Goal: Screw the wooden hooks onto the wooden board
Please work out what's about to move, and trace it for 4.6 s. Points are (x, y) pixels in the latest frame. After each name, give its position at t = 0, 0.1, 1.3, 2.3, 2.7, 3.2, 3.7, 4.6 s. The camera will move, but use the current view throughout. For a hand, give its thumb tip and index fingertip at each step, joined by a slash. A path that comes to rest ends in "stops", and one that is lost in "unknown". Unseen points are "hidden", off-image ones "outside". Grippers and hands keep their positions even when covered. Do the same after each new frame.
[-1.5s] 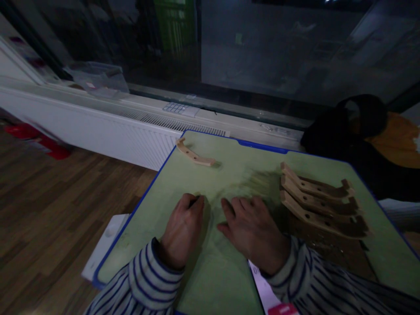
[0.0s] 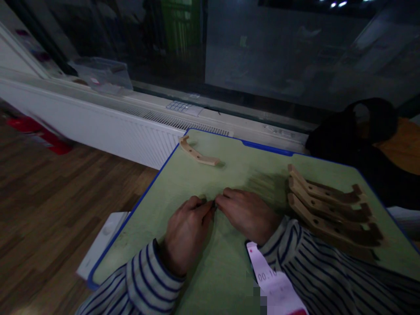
small dark metal screw: (215, 206) (215, 206) hidden (332, 255) (359, 271) hidden hidden (325, 221)
left hand: (210, 208)/(216, 208) (210, 209)/(216, 208) (236, 185)/(234, 181) (346, 270)/(339, 267) (379, 286)/(363, 291) (315, 223)/(308, 218) (289, 211)/(285, 196) (296, 214)/(290, 192)
right hand: (223, 206)/(220, 209) (226, 206)/(223, 211) (306, 252)/(298, 256) (384, 287)/(365, 280) outside/(407, 302) outside/(415, 266) (369, 233)/(357, 229) (338, 221)/(312, 208)

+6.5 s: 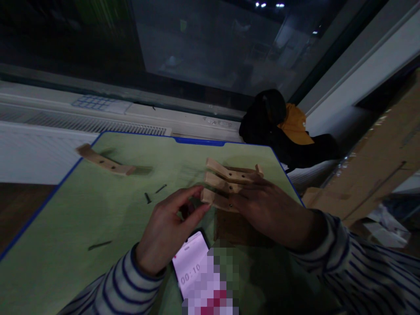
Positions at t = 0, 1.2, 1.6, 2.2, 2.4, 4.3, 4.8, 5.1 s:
black-handled screwdriver: hidden (270, 203) (283, 201) (314, 197) (347, 191) (262, 177) stops
left hand: (206, 205)/(204, 188) (209, 205)/(201, 186) (214, 205)/(205, 184) (200, 197)/(193, 185) (201, 181)/(198, 175) unknown
right hand: (233, 202)/(210, 193) (271, 208)/(272, 199) unknown

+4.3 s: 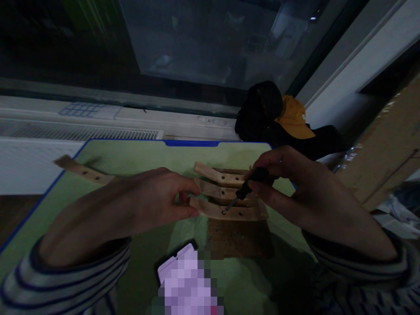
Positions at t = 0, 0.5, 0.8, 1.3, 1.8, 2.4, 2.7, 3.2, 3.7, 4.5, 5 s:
right hand: (254, 186)/(256, 171) (253, 190)/(253, 174) (252, 191)/(252, 174) (250, 197)/(251, 173) (248, 199)/(251, 177) (247, 198)/(243, 175) (244, 196)/(242, 175) (244, 198)/(243, 178) (243, 199)/(241, 179) (246, 200)/(240, 181) (244, 199)/(244, 183)

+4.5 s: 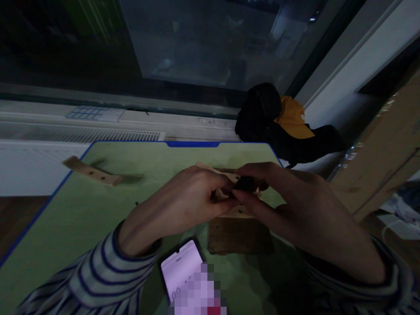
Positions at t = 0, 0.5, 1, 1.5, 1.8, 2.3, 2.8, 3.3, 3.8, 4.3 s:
right hand: (244, 196)/(239, 178) (242, 195)/(242, 180) (244, 198)/(232, 174) (242, 197)/(236, 182) (242, 197)/(239, 183) (249, 201)/(230, 172) (247, 199)/(235, 178) stops

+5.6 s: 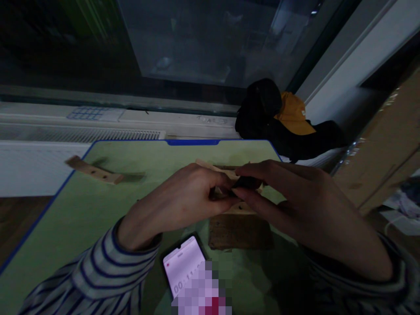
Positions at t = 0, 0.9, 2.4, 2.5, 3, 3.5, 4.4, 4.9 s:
right hand: (246, 195)/(237, 175) (247, 194)/(234, 174) (239, 194)/(232, 172) (239, 192)/(233, 172) (245, 197)/(228, 170) (246, 195)/(234, 172) (245, 196)/(231, 176) (245, 195)/(235, 177)

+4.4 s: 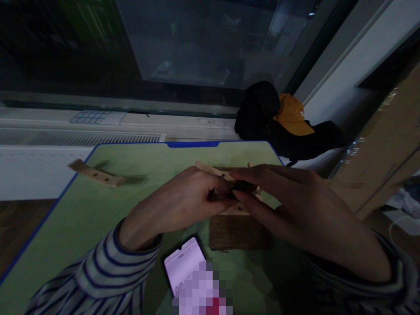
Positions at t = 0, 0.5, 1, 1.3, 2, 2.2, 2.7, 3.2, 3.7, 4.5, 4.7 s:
left hand: (230, 199)/(230, 204) (229, 199)/(230, 204) (231, 200)/(230, 205) (230, 201)/(230, 204) (230, 200)/(231, 205) (231, 200)/(233, 206) (227, 204)/(229, 205) (218, 204)/(223, 207) (218, 204)/(218, 212) (234, 201)/(229, 199) (235, 201)/(231, 198)

